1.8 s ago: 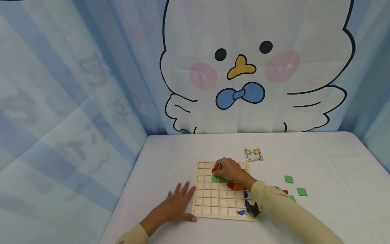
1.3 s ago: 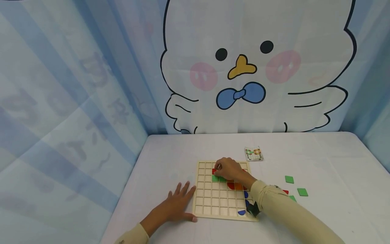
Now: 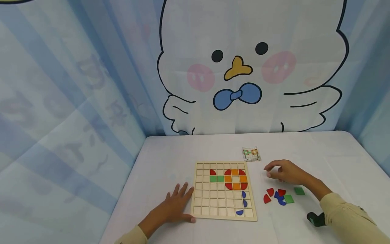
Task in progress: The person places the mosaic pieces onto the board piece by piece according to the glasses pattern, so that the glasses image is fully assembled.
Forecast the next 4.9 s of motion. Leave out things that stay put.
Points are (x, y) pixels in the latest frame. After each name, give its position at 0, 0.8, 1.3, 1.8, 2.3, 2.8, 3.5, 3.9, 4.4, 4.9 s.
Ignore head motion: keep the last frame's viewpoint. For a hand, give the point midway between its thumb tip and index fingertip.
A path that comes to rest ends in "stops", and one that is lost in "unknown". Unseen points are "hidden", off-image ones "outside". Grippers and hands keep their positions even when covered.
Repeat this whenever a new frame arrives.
green square tile: hidden (287, 179) (287, 178) (284, 178) (271, 175) (257, 173) (240, 170) (227, 169) (216, 171) (209, 172)
right hand: (265, 173) (284, 178) (286, 178) (281, 176) (269, 175) (257, 173) (240, 169) (228, 168) (217, 170) (209, 171)

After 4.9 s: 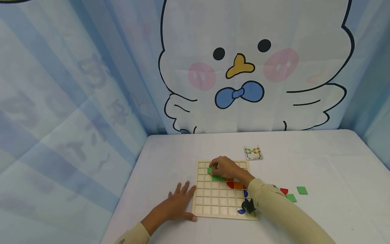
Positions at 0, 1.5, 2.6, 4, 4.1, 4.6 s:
red quarter-circle tile: hidden hidden (268, 198) (264, 192) (262, 191) (257, 188)
right hand: (211, 170) (219, 166) (265, 193) (259, 194) (257, 192) (252, 191)

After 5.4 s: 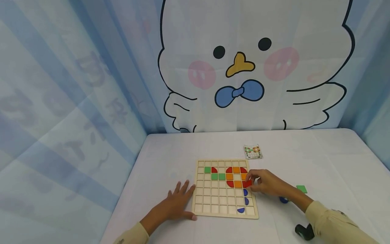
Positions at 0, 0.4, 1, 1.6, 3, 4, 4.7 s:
red quarter-circle tile: (249, 182) (234, 177) (215, 170) (203, 168) (200, 171) stops
right hand: (246, 185) (233, 177) (214, 170) (203, 169) (221, 168) (291, 182) (299, 188)

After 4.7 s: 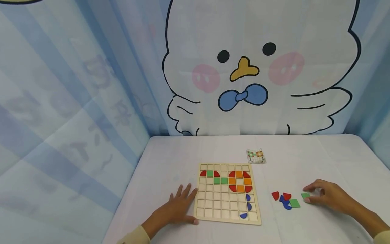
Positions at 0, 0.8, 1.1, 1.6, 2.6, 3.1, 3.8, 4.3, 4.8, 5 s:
green square tile: (307, 197) (306, 196) (303, 196) (281, 184) (240, 180) (225, 177) (211, 177) (206, 179) stops
right hand: (303, 194) (302, 197) (298, 196) (276, 185) (239, 179) (224, 176) (212, 177) (206, 178) stops

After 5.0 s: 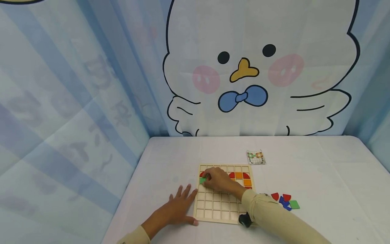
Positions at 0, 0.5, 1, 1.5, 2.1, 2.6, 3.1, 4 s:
right hand: (204, 180) (203, 180) (204, 180) (206, 180) (242, 182) (269, 192) (284, 196) (284, 197)

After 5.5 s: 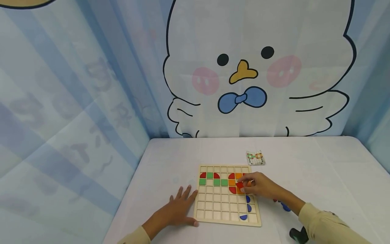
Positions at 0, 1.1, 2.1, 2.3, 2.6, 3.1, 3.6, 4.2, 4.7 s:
red quarter-circle tile: (240, 185) (207, 187) (202, 189) stops
right hand: (240, 186) (207, 188) (205, 189) (205, 189) (206, 187) (230, 183) (261, 187) (288, 201) (289, 204)

